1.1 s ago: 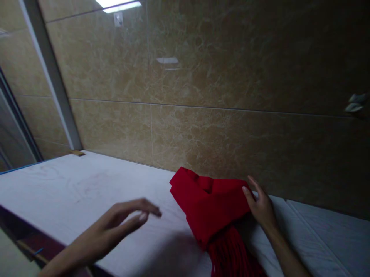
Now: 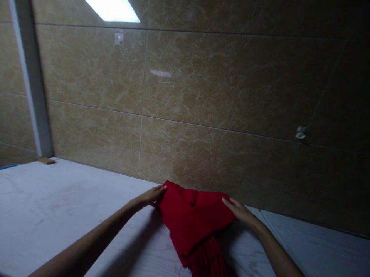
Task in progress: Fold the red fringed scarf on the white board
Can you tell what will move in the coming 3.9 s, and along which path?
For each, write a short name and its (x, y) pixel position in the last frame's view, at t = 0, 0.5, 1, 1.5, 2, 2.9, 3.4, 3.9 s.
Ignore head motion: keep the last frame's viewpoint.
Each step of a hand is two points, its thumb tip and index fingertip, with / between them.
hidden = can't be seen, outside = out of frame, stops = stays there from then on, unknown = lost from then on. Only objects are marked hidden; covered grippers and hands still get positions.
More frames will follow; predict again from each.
left hand: (170, 186)/(169, 194) (176, 191)/(171, 195) (176, 190)/(171, 195) (180, 190)/(179, 190) (177, 185)/(175, 194) (179, 189)/(181, 189) unknown
right hand: (222, 198)/(219, 202) (222, 199)/(223, 201) (220, 198)/(220, 207) (220, 201)/(219, 196) (223, 197)/(220, 204) (214, 197)/(214, 195) (226, 194)/(223, 192) unknown

